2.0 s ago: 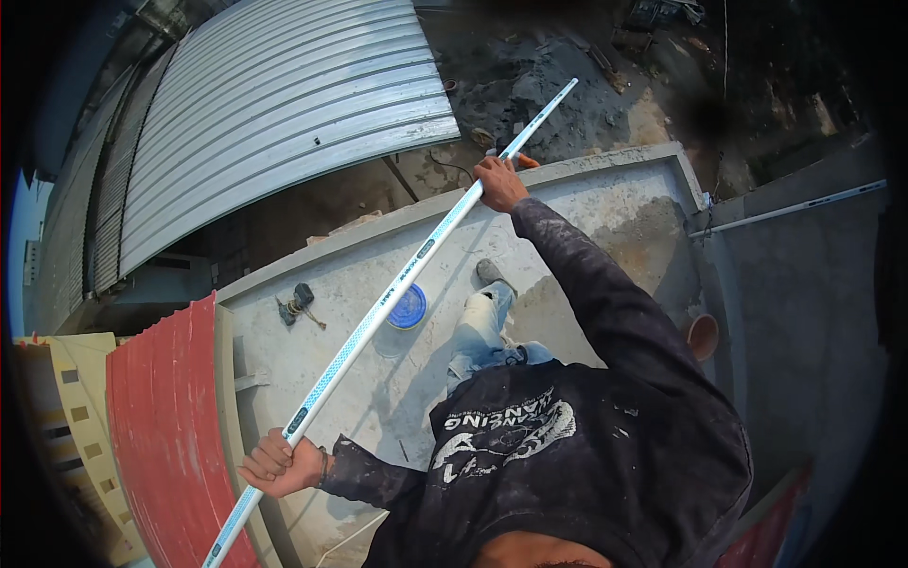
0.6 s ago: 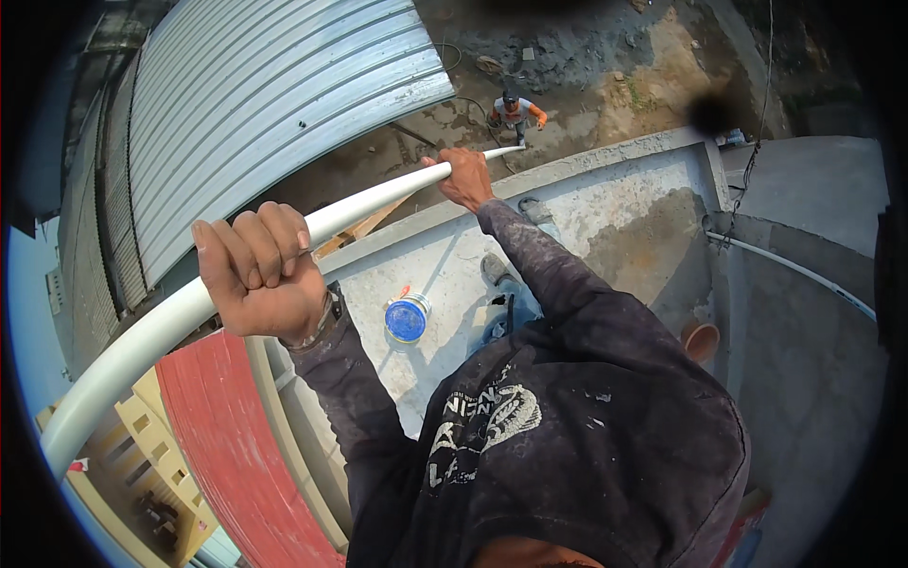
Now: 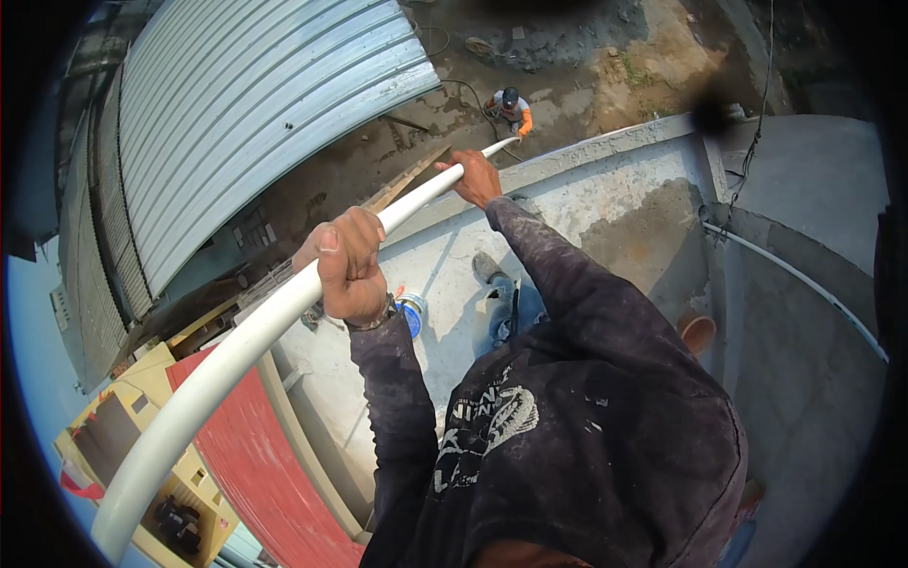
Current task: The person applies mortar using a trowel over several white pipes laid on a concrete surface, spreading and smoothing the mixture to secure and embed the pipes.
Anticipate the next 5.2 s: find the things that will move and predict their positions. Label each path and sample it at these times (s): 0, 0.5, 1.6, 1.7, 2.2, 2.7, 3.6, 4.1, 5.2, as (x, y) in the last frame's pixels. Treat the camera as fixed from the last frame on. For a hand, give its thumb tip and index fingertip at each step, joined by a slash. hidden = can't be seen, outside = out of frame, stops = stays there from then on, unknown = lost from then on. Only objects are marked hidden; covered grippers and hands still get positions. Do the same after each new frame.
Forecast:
long white PVC pipe with blue print: (372, 231) (391, 266) (412, 290) (398, 303) (377, 262) (335, 218) (366, 245) (363, 258) (236, 243)
orange bucket of mortar: hidden hidden hidden hidden hidden (528, 150) (521, 139) (517, 134) (536, 157)
left hand: (315, 231)/(337, 273) (428, 193)/(433, 229) (425, 213)/(442, 249) (414, 220)/(436, 257) (247, 304)/(310, 352) (454, 195)/(407, 147) (402, 173)/(418, 215) (309, 299)/(317, 252) (85, 401)/(35, 275)
right hand: (439, 163)/(453, 165) (450, 174)/(464, 174) (445, 206)/(459, 200) (448, 204)/(459, 197) (424, 190)/(435, 193) (359, 217)/(353, 204) (467, 184)/(455, 147) (428, 205)/(435, 205) (371, 111)/(390, 167)

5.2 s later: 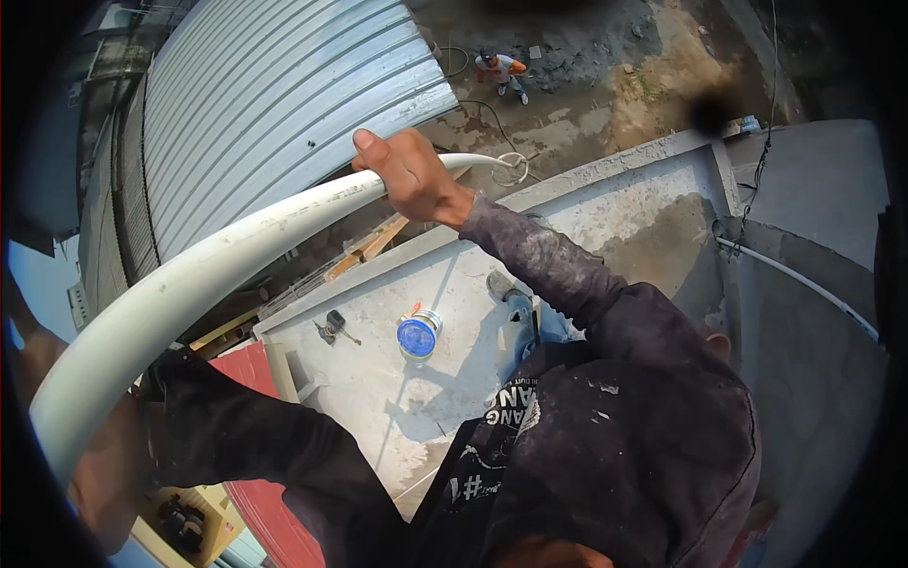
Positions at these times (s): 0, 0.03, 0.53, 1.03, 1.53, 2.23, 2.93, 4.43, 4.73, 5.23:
long white PVC pipe with blue print: (248, 241) (243, 243) (175, 158) (290, 286) (173, 327) (220, 291) (319, 567) (357, 555) (339, 536) outside
orange bucket of mortar: (509, 169) (510, 170) (515, 174) (519, 177) (500, 170) (440, 259) (470, 469) (426, 512) (424, 496) (426, 492)
left hand: (106, 353)/(71, 251) (131, 324)/(97, 227) (397, 130)/(406, 156) (374, 181)/(387, 227) (171, 222)/(228, 274) (411, 134)/(421, 130) (340, 509)/(340, 503) (377, 507)/(389, 504) (377, 484)/(381, 488) (380, 559)/(376, 556)
right hand: (368, 133)/(391, 184) (351, 137)/(379, 187) (311, 157)/(292, 141) (469, 203)/(472, 181) (423, 175)/(428, 177) unknown

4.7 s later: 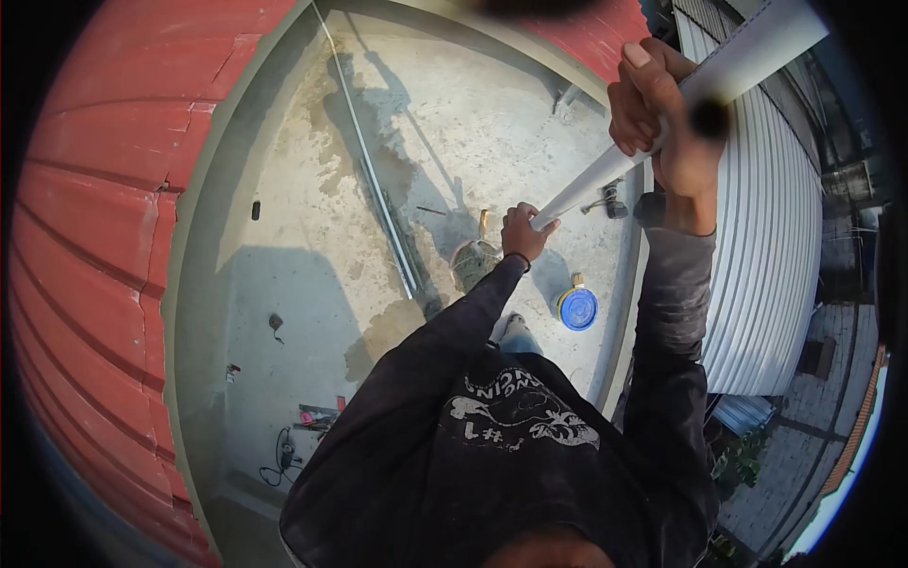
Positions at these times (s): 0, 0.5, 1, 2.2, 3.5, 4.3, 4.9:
long white PVC pipe with blue print: (624, 153) (394, 12) (440, 119) outside (281, 522) (251, 484) (447, 492)
left hand: (554, 222)/(533, 209) (418, 87)/(430, 82) (456, 148)/(448, 114) (391, 536)/(397, 540) (418, 508)/(425, 517) (399, 505)/(401, 507) (316, 531)/(314, 524)
right hand: (638, 52)/(639, 100) (360, 3)/(374, 3) (357, 49)/(360, 49) (80, 341)/(88, 335) (161, 511)/(163, 500) (198, 507)/(191, 484) (458, 395)/(464, 381)

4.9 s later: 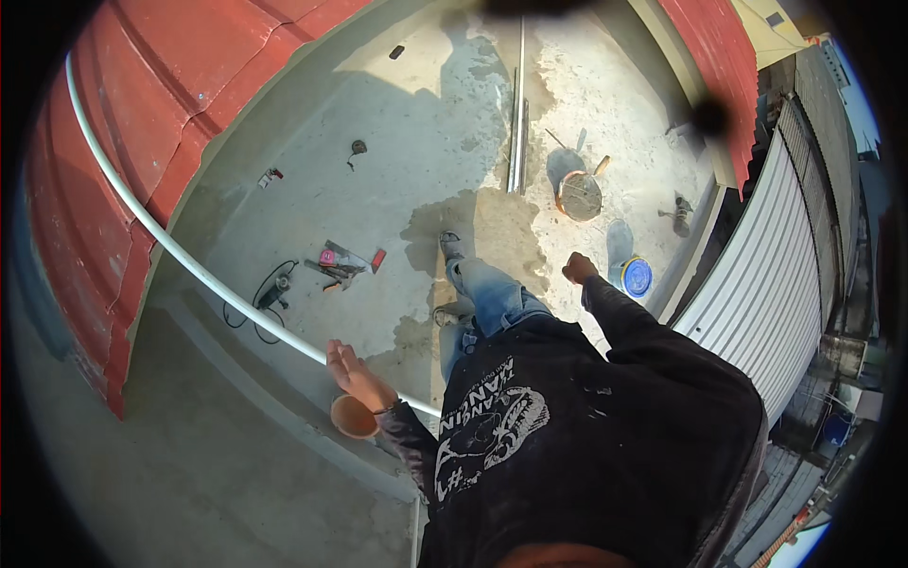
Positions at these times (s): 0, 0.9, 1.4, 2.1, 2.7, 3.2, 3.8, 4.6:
steel trowel with wooden handle: (597, 173) (597, 173) (597, 173) (597, 173) (612, 218) (582, 217) (570, 199) (570, 199)
left hand: (341, 346)/(334, 340) (558, 114)/(549, 112) (467, 86)/(459, 87) (529, 101)/(529, 101) (569, 192)/(588, 191) (579, 166)/(590, 161) (529, 109)/(536, 108) (518, 131)/(530, 129)
right hand: (564, 265)/(571, 257) (546, 207)/(549, 218) (527, 150)/(528, 159) (602, 183)/(603, 180) (595, 222)/(600, 236) (568, 223)/(568, 232) (571, 208)/(561, 211) (567, 212)/(562, 211)

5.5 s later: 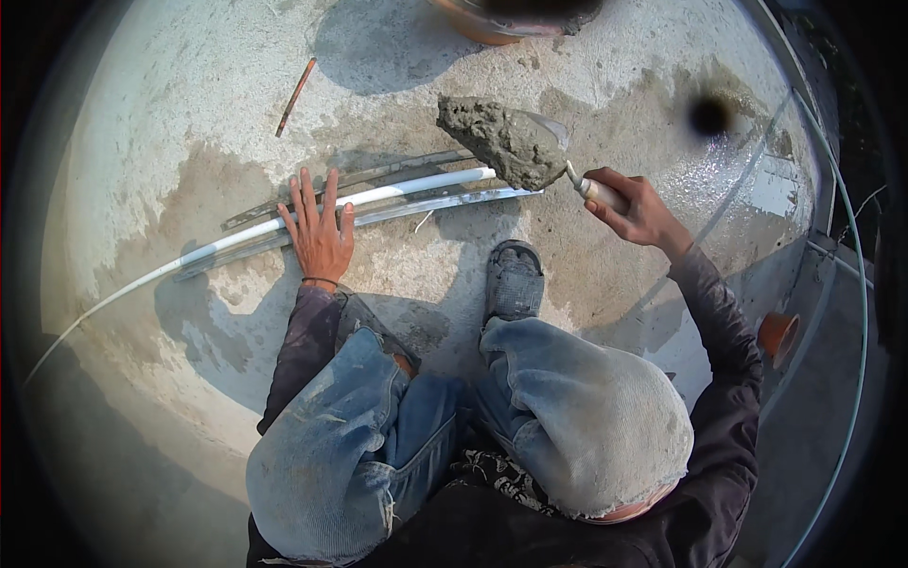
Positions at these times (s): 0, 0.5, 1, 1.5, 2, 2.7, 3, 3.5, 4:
steel trowel with wooden handle: (539, 156) (544, 167) outside (553, 11) (588, 34) (485, 178) (495, 181) (525, 175) (500, 196)
right hand: (590, 202)/(587, 180) (603, 202)/(599, 175) (603, 0)/outside (572, 2)/(581, 28) (656, 55)/(636, 74) (534, 220)/(525, 187) (547, 225)/(538, 194) (578, 211)/(570, 185) (549, 229)/(538, 200)

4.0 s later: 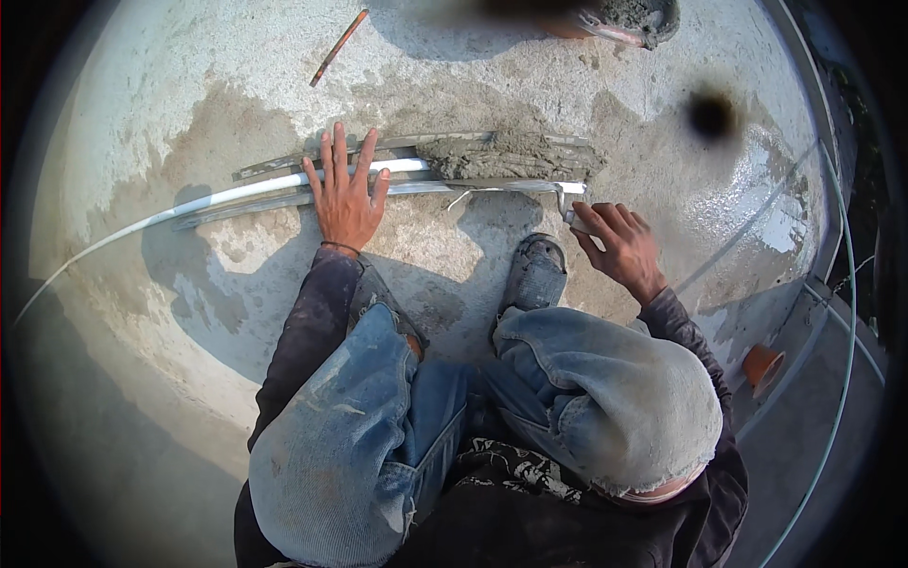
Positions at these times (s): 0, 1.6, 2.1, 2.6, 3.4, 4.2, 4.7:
steel trowel with wooden handle: (536, 187) (495, 169) (519, 161) (522, 198) (493, 162) (509, 91) (495, 72)
left hand: (382, 167)/(376, 128) (368, 169)/(371, 128) (368, 168)/(372, 126) (368, 167)/(372, 127) (372, 168)/(373, 126) (347, 163)/(320, 131) (249, 176)/(241, 170)
right hand: (582, 230)/(580, 199) (536, 227)/(536, 196) (563, 212)/(562, 182) (574, 230)/(567, 205) (541, 202)/(535, 170) (543, 149)/(553, 132) (529, 130)/(540, 115)

